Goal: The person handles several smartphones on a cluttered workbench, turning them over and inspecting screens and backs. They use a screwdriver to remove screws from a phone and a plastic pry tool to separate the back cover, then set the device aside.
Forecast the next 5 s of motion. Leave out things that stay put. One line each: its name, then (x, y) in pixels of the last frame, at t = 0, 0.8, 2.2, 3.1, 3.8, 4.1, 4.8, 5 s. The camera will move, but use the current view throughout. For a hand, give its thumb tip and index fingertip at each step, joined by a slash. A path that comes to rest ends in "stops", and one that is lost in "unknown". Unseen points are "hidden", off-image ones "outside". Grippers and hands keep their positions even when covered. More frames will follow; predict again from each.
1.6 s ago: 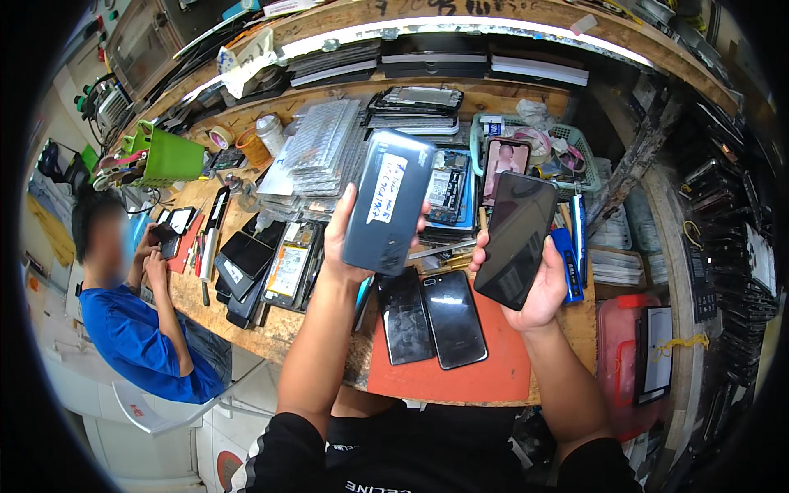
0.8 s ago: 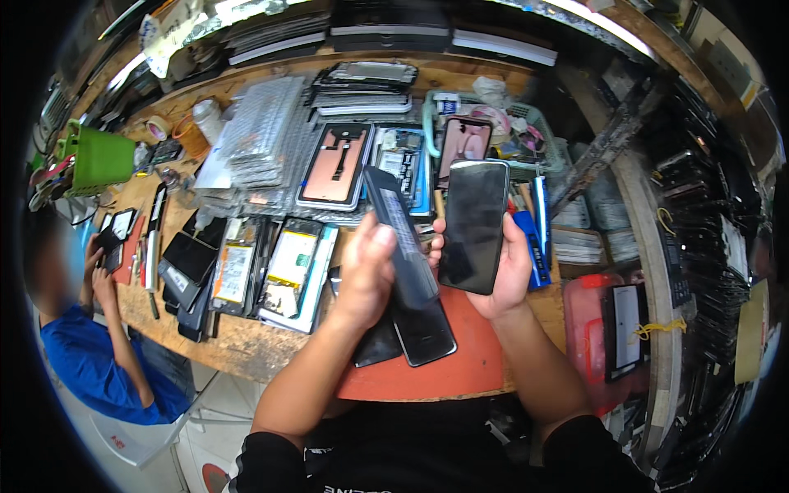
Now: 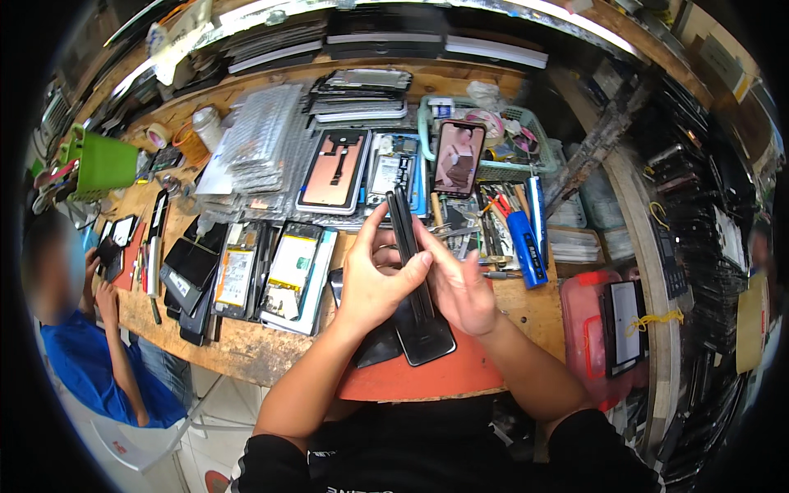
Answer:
blue-grey phone with handwritten label: (403, 249) (233, 262) hidden hidden hidden hidden hidden hidden
black smartphone with dark screen: (414, 246) (227, 252) (216, 245) hidden hidden hidden hidden hidden
black phone with small white sticker: (374, 339) (374, 339) (357, 297) (224, 228) (210, 232) stops
glossy black iPhone: (427, 333) (427, 333) (413, 318) (416, 319) (412, 320) (414, 325) (382, 302) (362, 306)
left hand: (430, 255)/(390, 207) (225, 287)/(235, 222) (390, 314)/(368, 257) (200, 229)/(184, 231) (334, 209)/(335, 203) (413, 220)/(404, 231) (460, 286)/(442, 300) (447, 267)/(429, 283)
right hand: (474, 247)/(410, 222) (456, 228)/(447, 229) (406, 286)/(412, 253) (408, 282)/(412, 258) (412, 281)/(419, 253) (402, 314)/(414, 255) (396, 315)/(404, 259) (390, 318)/(395, 268)

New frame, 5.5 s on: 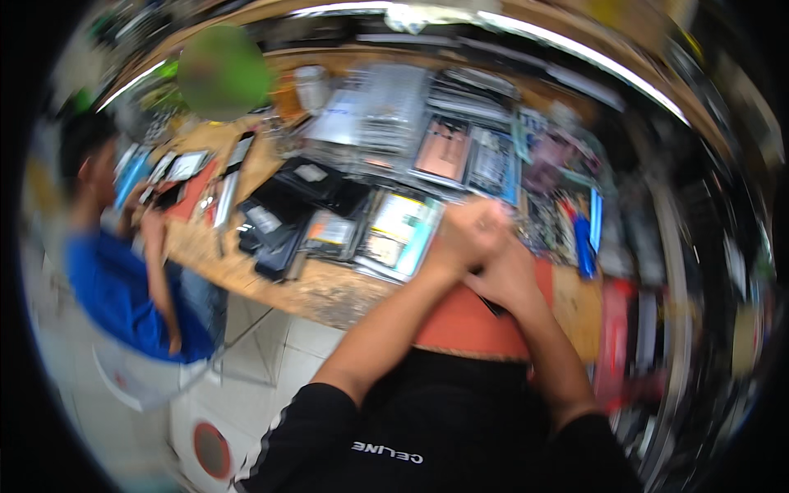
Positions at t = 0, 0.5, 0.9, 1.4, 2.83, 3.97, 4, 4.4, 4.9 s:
glossy black iPhone: (491, 296) (491, 292) (492, 289) (471, 282) (489, 299) (491, 305) stops
flat black box with white panel: (645, 333) (645, 333) (645, 333) (645, 333) (621, 308) (622, 316) stops
black screen box with stamped white insert: hidden hidden hidden hidden (643, 335) hidden hidden (606, 297) (503, 284)
left hand: (504, 211)/(492, 221) (442, 327)/(428, 343) (448, 304)/(450, 298) (440, 284)/(438, 272) (463, 304)/(463, 279) (426, 320)/(433, 303) (422, 316)/(430, 300) (497, 344)/(500, 301) (511, 355)/(490, 253)
right hand: (462, 272)/(477, 238) (497, 292)/(509, 269) (497, 330)/(495, 295) (474, 327)/(489, 284) (614, 336)/(623, 329) (641, 347)/(648, 345) (640, 346)/(647, 345) (599, 337)/(606, 327) (532, 353)/(533, 350)

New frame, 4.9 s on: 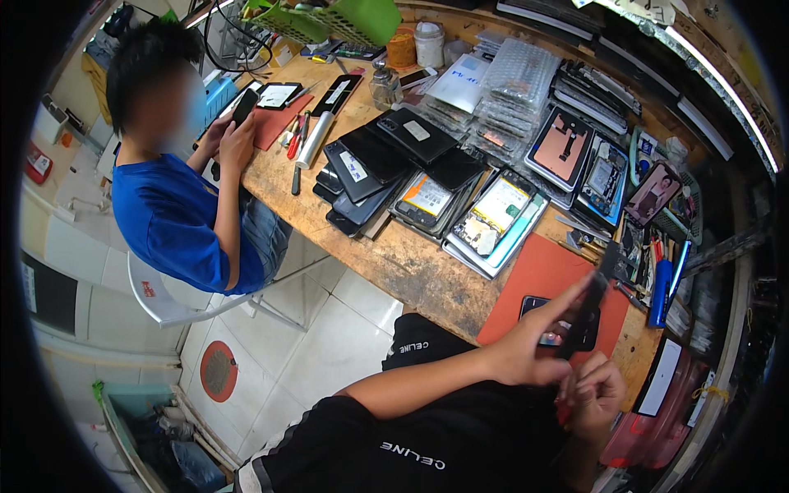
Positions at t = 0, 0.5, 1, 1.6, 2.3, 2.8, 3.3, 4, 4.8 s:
smartphone playing a video: (652, 194) (652, 194) (652, 194) (652, 194) (652, 194) (652, 194) (644, 191) (609, 118) (618, 119)
black screen box with stamped white insert: (587, 308) (561, 285) (503, 253) (517, 262) (491, 231) stops
left hand: (568, 384)/(582, 271) (561, 367)/(550, 258) (478, 253)/(524, 230) (502, 270)/(490, 234) (522, 323)/(532, 317) (519, 317)/(523, 313) (522, 317)/(526, 314) (524, 315)/(526, 311) (531, 344)/(552, 298)
right hand: (586, 388)/(584, 384) (556, 372)/(563, 360) (669, 400)/(677, 395) (529, 337)/(531, 317) (610, 329)/(603, 324) (592, 226)/(596, 221) (673, 171)/(669, 173) (628, 94)/(626, 95) (617, 358)/(618, 354)

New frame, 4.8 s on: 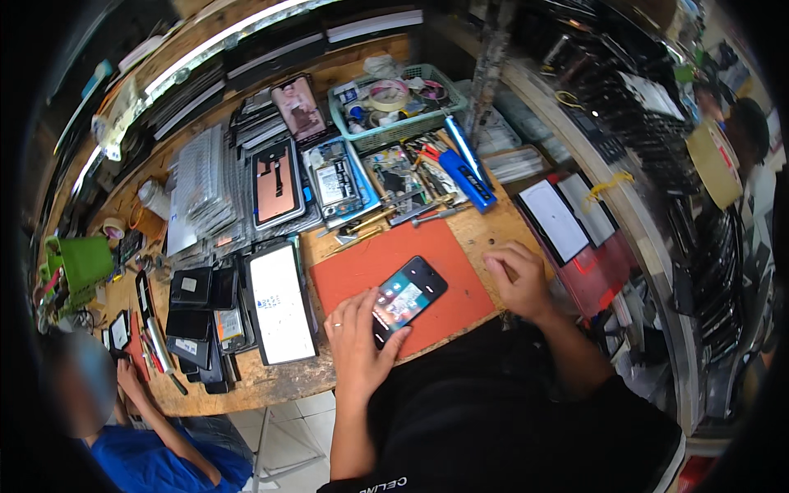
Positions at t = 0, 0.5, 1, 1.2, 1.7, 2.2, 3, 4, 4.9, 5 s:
glossy black iPhone: (403, 299) (390, 305) (385, 304) (389, 294) (406, 279) (428, 286) stops
silver precision screwdriver: (439, 214) (439, 214) (431, 225) (467, 205) (466, 262) (474, 262) stops
left hand: (406, 331)/(375, 291) (392, 325)/(358, 289) (396, 328)/(367, 298) (414, 316)/(384, 281) (422, 298)/(400, 267) (431, 333)/(409, 302) (428, 334)/(411, 304) stops
right hand: (488, 260)/(485, 258) (473, 282)/(479, 285) (429, 223)/(433, 218) (454, 214)/(457, 203) (466, 257)/(462, 249) (481, 258)/(467, 243) (475, 263)/(462, 244) (482, 280)/(461, 256) (478, 269)/(461, 246) (478, 267)/(462, 247)

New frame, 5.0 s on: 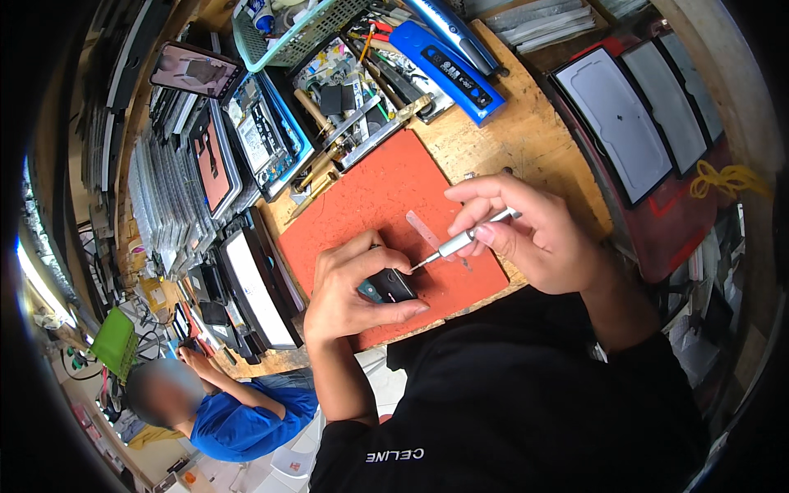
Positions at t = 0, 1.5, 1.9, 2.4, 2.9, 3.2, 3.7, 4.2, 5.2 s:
glossy black iPhone: (387, 288) (383, 290) (383, 288) (384, 287) (334, 305) (324, 297) (319, 319) (329, 331) (374, 307)
silver precision screwdriver: (459, 242) (454, 256) (454, 252) (457, 251) (420, 232) (444, 220) (418, 179) hidden hidden
left hand: (420, 305)/(403, 271) (419, 307)/(399, 275) (417, 306)/(399, 273) (418, 306)/(399, 273) (334, 300)/(338, 286) (276, 309)/(266, 300) (298, 335)/(284, 335) (293, 353)/(287, 352) (314, 312)/(319, 311)
right hand: (480, 228)/(452, 192) (470, 236)/(448, 222) (495, 247)/(442, 216) (480, 249)/(444, 214) (426, 222)/(425, 212) (444, 220)/(452, 200) (381, 187)/(388, 189) (370, 314)/(373, 309) (417, 307)/(413, 296)

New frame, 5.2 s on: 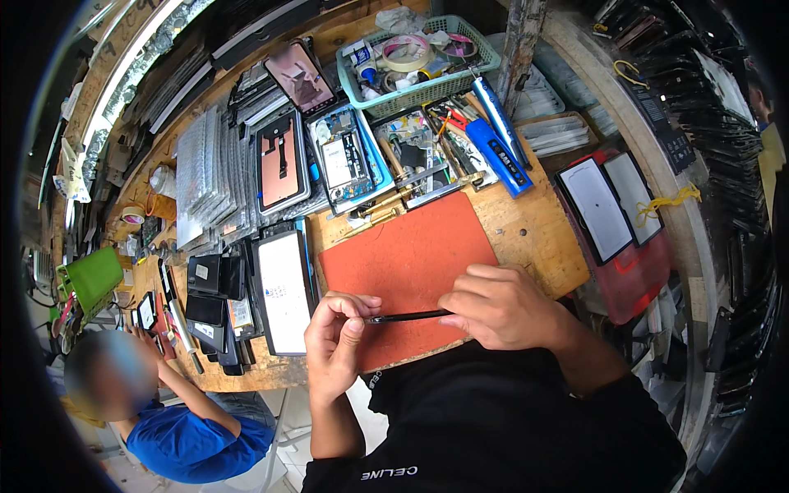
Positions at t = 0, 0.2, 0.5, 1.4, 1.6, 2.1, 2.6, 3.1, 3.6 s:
glossy black iPhone: (417, 316) (418, 318) (411, 314) (415, 314) (420, 316) (419, 309) (417, 304) (420, 298) (428, 296)
left hand: (361, 313)/(360, 317) (362, 316)/(361, 319) (359, 313)/(360, 318) (358, 311)/(360, 313) (353, 316)/(361, 317) (277, 300)/(283, 303) (258, 270)/(254, 266) (254, 256)/(251, 254) (250, 256)/(249, 255)
right hand: (450, 321)/(451, 309) (449, 323)/(451, 311) (445, 320)/(445, 308) (454, 320)/(453, 308) (454, 322)/(453, 308) (456, 318)/(455, 306) (453, 315)/(453, 303) (457, 312)/(457, 298) (466, 312)/(470, 295)

